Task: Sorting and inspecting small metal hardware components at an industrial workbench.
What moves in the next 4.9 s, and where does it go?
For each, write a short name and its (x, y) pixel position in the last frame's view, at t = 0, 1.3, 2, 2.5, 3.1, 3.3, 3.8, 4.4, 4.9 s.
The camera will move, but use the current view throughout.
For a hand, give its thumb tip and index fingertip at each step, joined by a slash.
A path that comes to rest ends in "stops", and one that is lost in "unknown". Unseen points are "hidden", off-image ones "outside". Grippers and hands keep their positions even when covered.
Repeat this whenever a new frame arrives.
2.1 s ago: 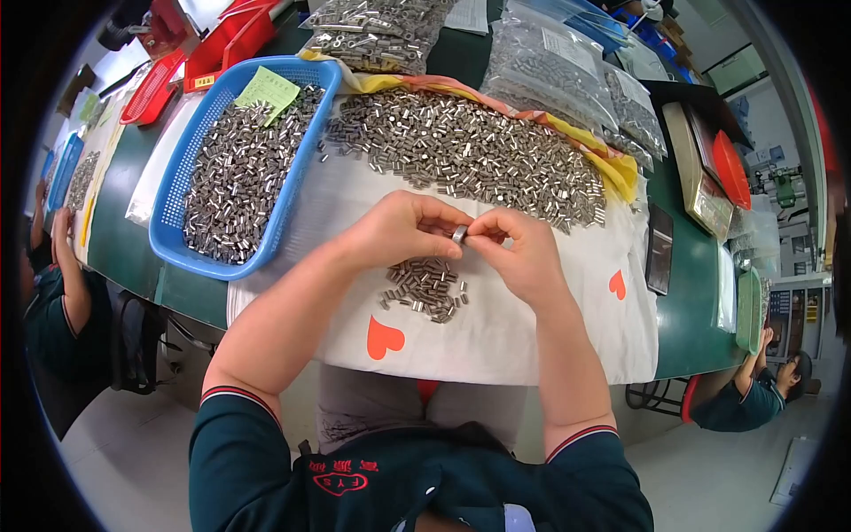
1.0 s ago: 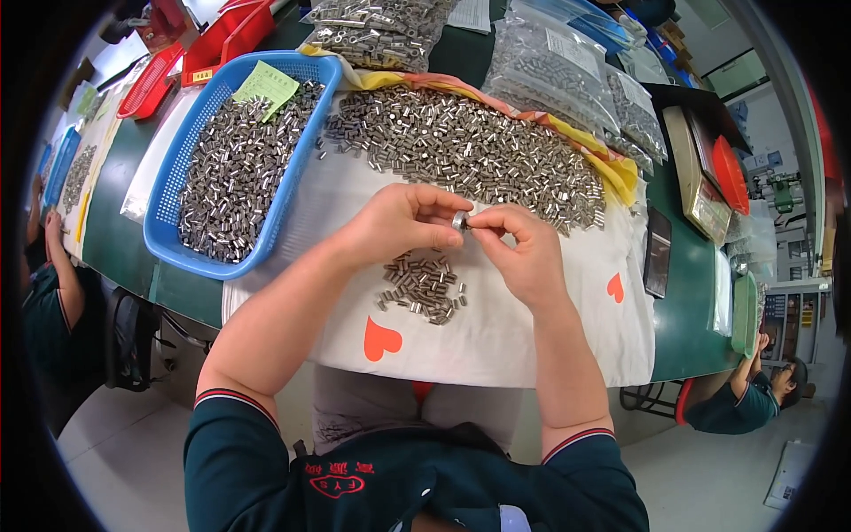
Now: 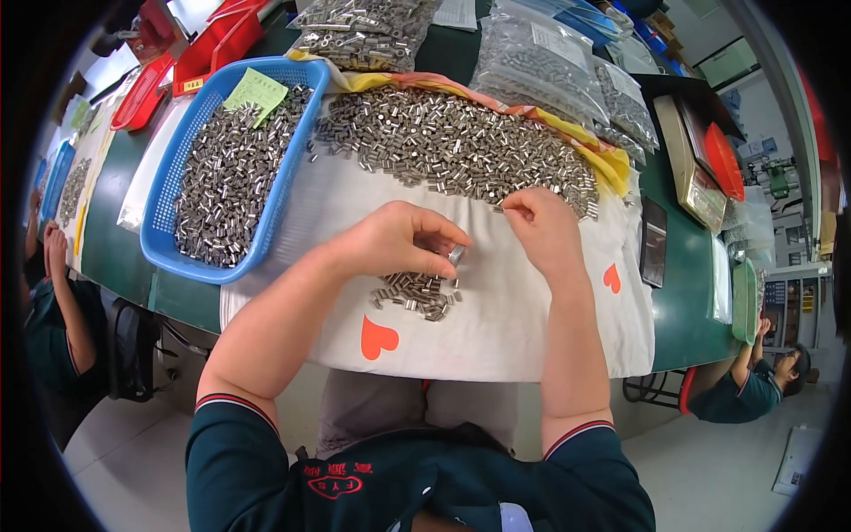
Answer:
silver metal ring gauge: (456, 254) (454, 243) (453, 243) (451, 222) (445, 220) (451, 230) (456, 241) (452, 215) (453, 220)
left hand: (447, 273)/(462, 242) (448, 261)/(457, 231) (449, 265)/(460, 234) (442, 242)/(456, 211) (442, 234)/(451, 207) (450, 244)/(460, 217) (451, 263)/(464, 234) (448, 233)/(457, 204) (448, 234)/(456, 207)
right hand: (511, 211)/(509, 206) (485, 225)/(487, 217) (492, 208)/(495, 205) (474, 224)/(475, 218) (461, 230)/(462, 222) (465, 237)/(466, 228) (484, 207)/(492, 205) (468, 227)/(466, 218) (470, 228)/(472, 221)

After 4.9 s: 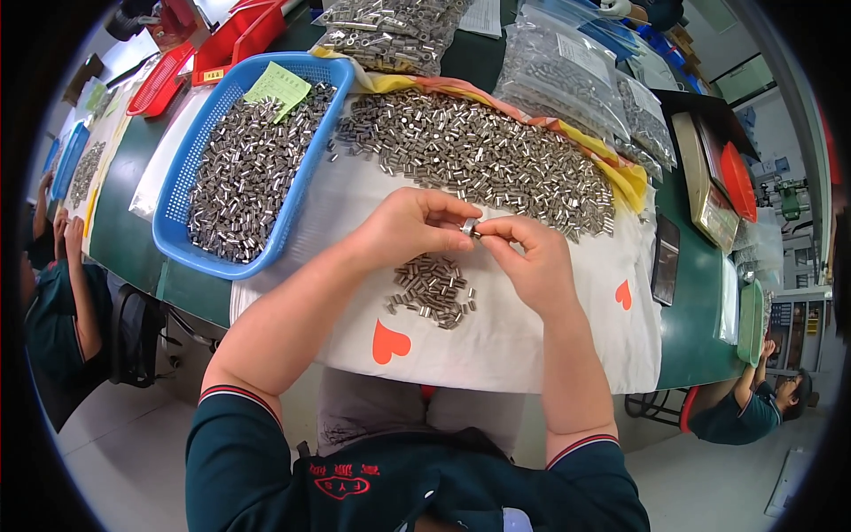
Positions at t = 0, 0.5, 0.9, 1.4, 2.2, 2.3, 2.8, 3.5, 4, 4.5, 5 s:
silver metal ring gauge: (471, 227) (472, 260) (470, 247) (469, 226) (473, 263) (473, 263) (472, 231) (469, 230) (475, 261) (472, 252) (470, 235)
left hand: (466, 241)/(475, 214) (469, 279)/(479, 250) (465, 270)/(478, 243) (465, 241)/(474, 214) (467, 284)/(478, 255) (468, 285)/(479, 256) (465, 249)/(478, 220) (469, 245)/(478, 221) (470, 283)/(481, 254) (469, 272)/(479, 245) (468, 254)/(478, 225)
right hand: (488, 236)/(490, 230) (503, 206)/(503, 195) (506, 210)/(504, 204) (484, 236)/(485, 229) (503, 210)/(509, 208) (502, 213)/(506, 211) (501, 231)/(498, 226) (484, 242)/(491, 234) (497, 212)/(502, 202) (497, 214)/(501, 208) (498, 227)/(500, 224)

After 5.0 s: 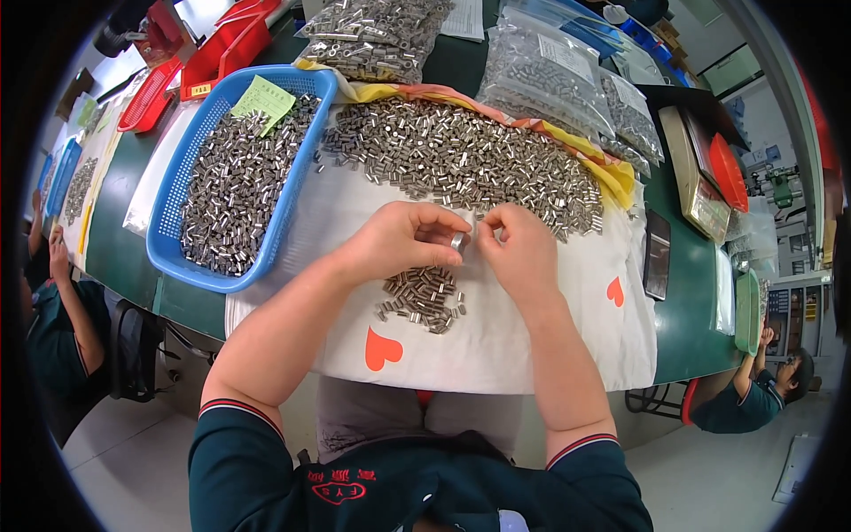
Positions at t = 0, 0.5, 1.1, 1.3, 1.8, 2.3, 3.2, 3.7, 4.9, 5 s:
silver metal ring gauge: (459, 241) (456, 233) (461, 264) (461, 241) (458, 234) (462, 265) (456, 231) (460, 265) (453, 247) (454, 247)
left hand: (457, 259)/(466, 231) (452, 247)/(459, 220) (457, 284)/(465, 258) (458, 258)/(467, 230) (453, 248)/(462, 221) (461, 285)/(467, 256) (455, 245)/(461, 220) (456, 287)/(463, 259) (453, 258)/(461, 231) (454, 263)/(461, 235)
right hand: (486, 231)/(488, 229) (472, 241)/(470, 235) (486, 219)/(488, 211) (481, 238)/(484, 234) (471, 244)/(473, 238) (508, 223)/(511, 214) (472, 240)/(474, 232) (483, 216)/(485, 207) (472, 255)/(473, 244) (474, 254)/(475, 241)

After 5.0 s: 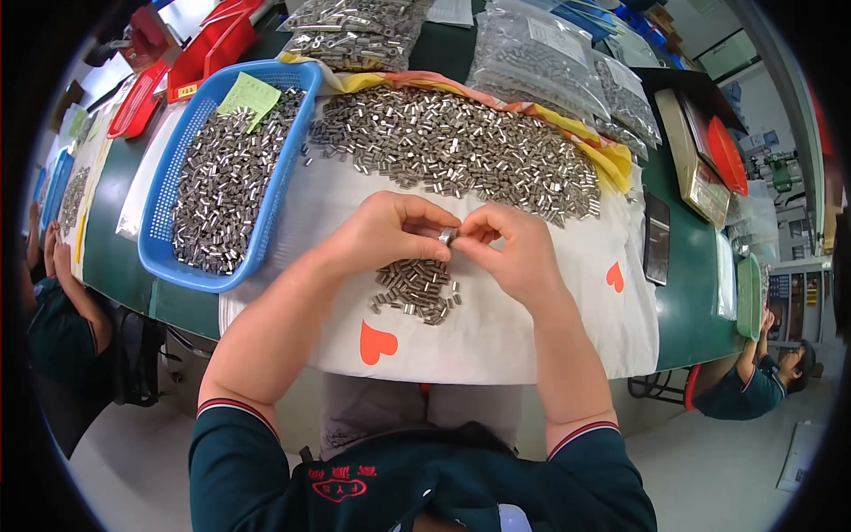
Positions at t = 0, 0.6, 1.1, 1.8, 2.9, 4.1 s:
silver metal ring gauge: (447, 235) (458, 288) (449, 229) (449, 223) stops
small metal sleeve: hidden (498, 202) (470, 206) (454, 226) hidden hidden
left hand: (447, 252)/(454, 223) (447, 305)/(460, 273) (443, 250)/(458, 221) (447, 241)/(454, 214) stops
right hand: (467, 242)/(468, 229) (500, 210)/(507, 205) (480, 208)/(477, 201) (464, 235)/(468, 224) (465, 236)/(466, 228) (482, 217)/(482, 214)

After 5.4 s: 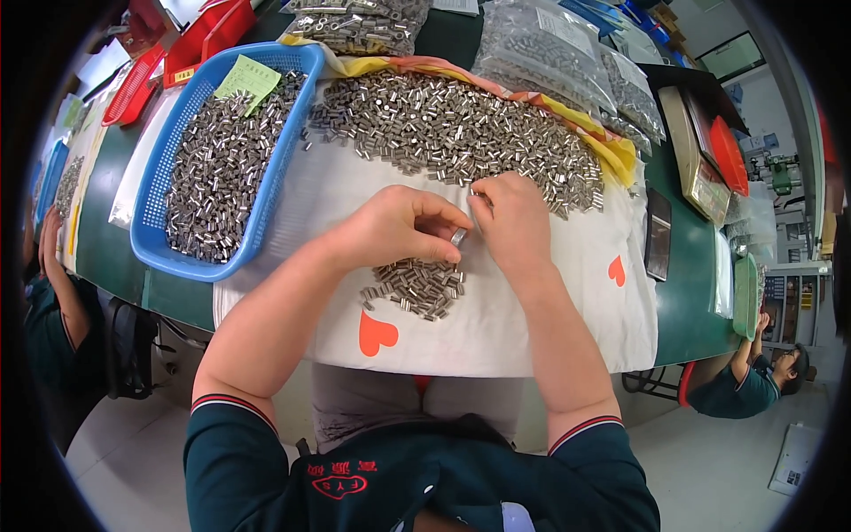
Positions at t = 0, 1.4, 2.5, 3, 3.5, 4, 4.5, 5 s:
silver metal ring gauge: (459, 237) (452, 223) (453, 209) (452, 218) (457, 239) (457, 212) (468, 209) (466, 210)
small metal sleeve: hidden hidden hidden hidden (512, 196) (481, 204) hidden hidden
left hand: (455, 260)/(463, 229) (450, 237)/(458, 211) (447, 227)/(457, 197) (449, 231)/(454, 204) (453, 257)/(462, 229) (452, 230)/(462, 203) (465, 227)/(467, 197) (465, 229)/(470, 200)
right hand: (477, 202)/(481, 193) (474, 226)/(473, 215) (471, 220)/(472, 211) (467, 227)/(474, 226) (509, 209)/(513, 204) (488, 212)/(489, 206) (479, 222)/(479, 217) (480, 225)/(484, 215)

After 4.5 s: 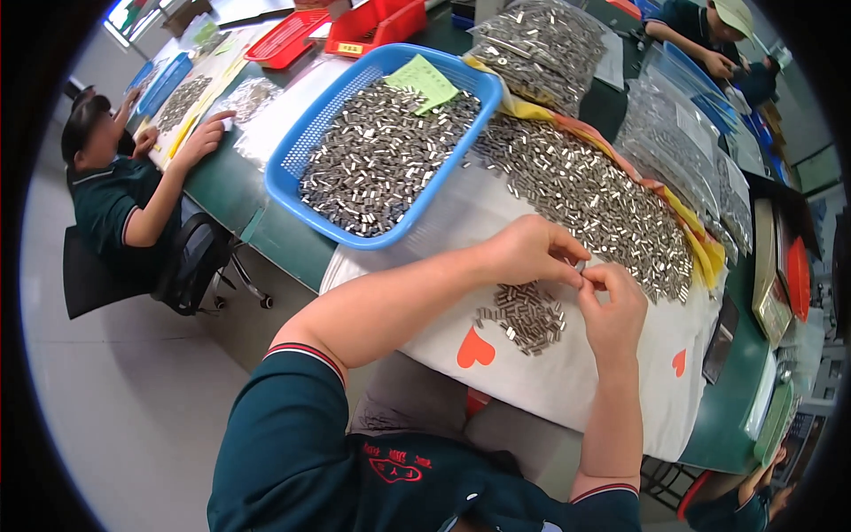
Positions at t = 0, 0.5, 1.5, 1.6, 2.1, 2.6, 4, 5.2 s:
silver metal ring gauge: (580, 266) (580, 267) (568, 263) (570, 262) (568, 263) (570, 286) (567, 275) (565, 263)
small metal sleeve: hidden hidden (596, 256) (586, 266) (572, 269) hidden hidden hidden
small metal sleeve: hidden hidden hidden hidden hidden (601, 255) (573, 282) hidden
left hand: (574, 281)/(581, 256) (576, 283)/(585, 259) (564, 278)/(576, 257) (564, 276)/(575, 255) (563, 276)/(572, 254) (561, 300)/(573, 279) (560, 288)/(570, 267) (560, 276)/(572, 256)
right hand: (586, 281)/(589, 276) (586, 283)/(592, 276) (600, 268)/(601, 266) (593, 273)/(594, 268) (578, 278)/(581, 271) (603, 264)/(604, 259) (581, 287)/(588, 280) (577, 277)/(577, 274)

